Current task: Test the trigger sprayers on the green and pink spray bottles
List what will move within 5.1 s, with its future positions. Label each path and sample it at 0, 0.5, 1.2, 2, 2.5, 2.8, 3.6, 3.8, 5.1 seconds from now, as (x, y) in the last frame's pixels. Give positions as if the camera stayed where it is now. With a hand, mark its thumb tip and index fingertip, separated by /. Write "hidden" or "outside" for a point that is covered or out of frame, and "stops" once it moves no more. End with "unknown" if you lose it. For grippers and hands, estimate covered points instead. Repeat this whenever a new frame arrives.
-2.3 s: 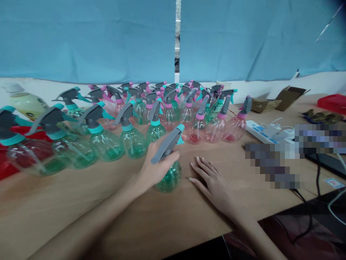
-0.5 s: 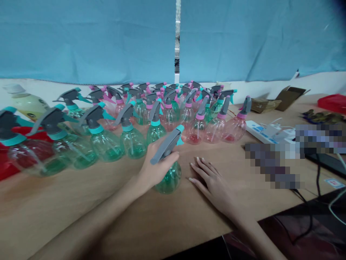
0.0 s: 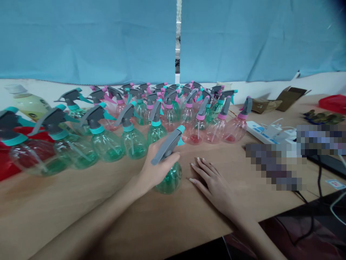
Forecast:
green spray bottle: (168, 171) (168, 172) (167, 172) (173, 172) (179, 150) (180, 137) (176, 131) (178, 127) (178, 127)
pink spray bottle: (198, 128) (198, 128) (198, 128) (198, 128) (198, 128) (198, 128) (198, 128) (198, 120) (214, 146)
left hand: (177, 154)/(182, 149) (176, 155)/(181, 151) (175, 155)/(181, 151) (181, 149)/(184, 144) (166, 137)/(168, 125) (160, 140)/(167, 141) (171, 154)/(176, 159) (171, 154)/(176, 158) (188, 154)/(185, 146)
right hand: (193, 181)/(192, 165) (193, 180)/(192, 165) (193, 180)/(192, 165) (169, 195)/(176, 157) (173, 159)/(182, 140) (177, 142)/(185, 131) (173, 134)/(182, 124) (183, 131)/(189, 123) (199, 148)/(206, 140)

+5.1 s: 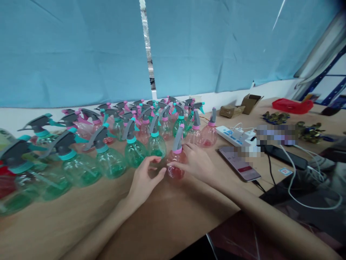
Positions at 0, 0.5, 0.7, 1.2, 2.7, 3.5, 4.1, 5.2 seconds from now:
pink spray bottle: (177, 160) (144, 191) (143, 192) (141, 187) (143, 187) stops
left hand: (163, 168)/(160, 161) (160, 169)/(161, 154) (156, 170)/(161, 157) (155, 168)/(162, 159) (157, 167)/(164, 160) (158, 168)/(158, 170) (157, 167)/(163, 165) (159, 166)/(164, 161)
right hand: (173, 161)/(179, 152) (140, 204)/(150, 179) (149, 208)/(154, 181) (177, 179)/(175, 165) stops

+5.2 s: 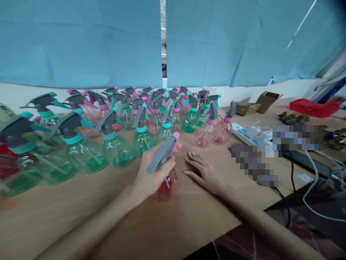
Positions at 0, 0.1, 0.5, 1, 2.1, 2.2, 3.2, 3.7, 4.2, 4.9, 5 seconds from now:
left hand: (173, 158)/(179, 153) (173, 158)/(178, 154) (173, 157)/(176, 157) (174, 158)/(174, 159) (172, 159)/(176, 160) (172, 159)/(177, 158) (172, 157)/(177, 152) (173, 163)/(183, 157) (173, 161)/(179, 161) (172, 159)/(180, 152) (172, 158)/(180, 154)

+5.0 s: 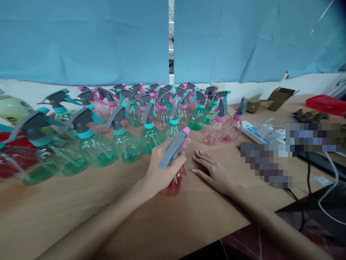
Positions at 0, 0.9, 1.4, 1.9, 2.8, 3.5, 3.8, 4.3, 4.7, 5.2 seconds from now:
pink spray bottle: (175, 175) (174, 177) (175, 177) (176, 175) (204, 148) (193, 129) stops
pink spray bottle: (215, 129) (215, 129) (215, 129) (215, 129) (215, 129) (215, 129) (215, 129) (213, 127) (212, 128) (212, 157)
left hand: (181, 154)/(188, 150) (183, 157)/(192, 151) (182, 157)/(188, 157) (183, 152)/(189, 147) (221, 135)/(215, 123) (185, 164)/(186, 157) (185, 163)/(187, 158) (197, 162)/(198, 158) (205, 157)/(206, 154) (224, 150)/(216, 127)
right hand: (195, 172)/(192, 157) (195, 172)/(192, 157) (195, 172)/(192, 157) (196, 172)/(192, 157) (200, 159)/(202, 142) (191, 136)/(197, 124) (194, 132)/(201, 119) (217, 124)/(225, 114) (211, 122)/(216, 118) (212, 155)/(215, 146)

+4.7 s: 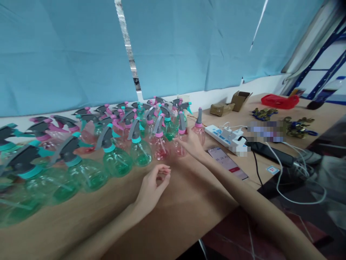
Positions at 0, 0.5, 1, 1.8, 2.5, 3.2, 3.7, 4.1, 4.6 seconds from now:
pink spray bottle: (181, 140) (178, 171) (135, 190) (125, 193) (128, 190) (126, 189) (128, 190) (126, 191) (128, 189)
left hand: (168, 175)/(169, 170) (178, 167)/(171, 145) (132, 171)/(136, 161) (120, 176)/(122, 173) (125, 171)/(130, 164) (124, 170)/(131, 163) (124, 172)/(130, 168) (123, 172)/(127, 172) (124, 171)/(122, 174)
right hand: (175, 137)/(181, 131) (172, 172)/(174, 162) (114, 219)/(127, 178) (143, 205)/(143, 181) (143, 204)/(143, 180) (143, 200)/(141, 180) (145, 199)/(141, 181) stops

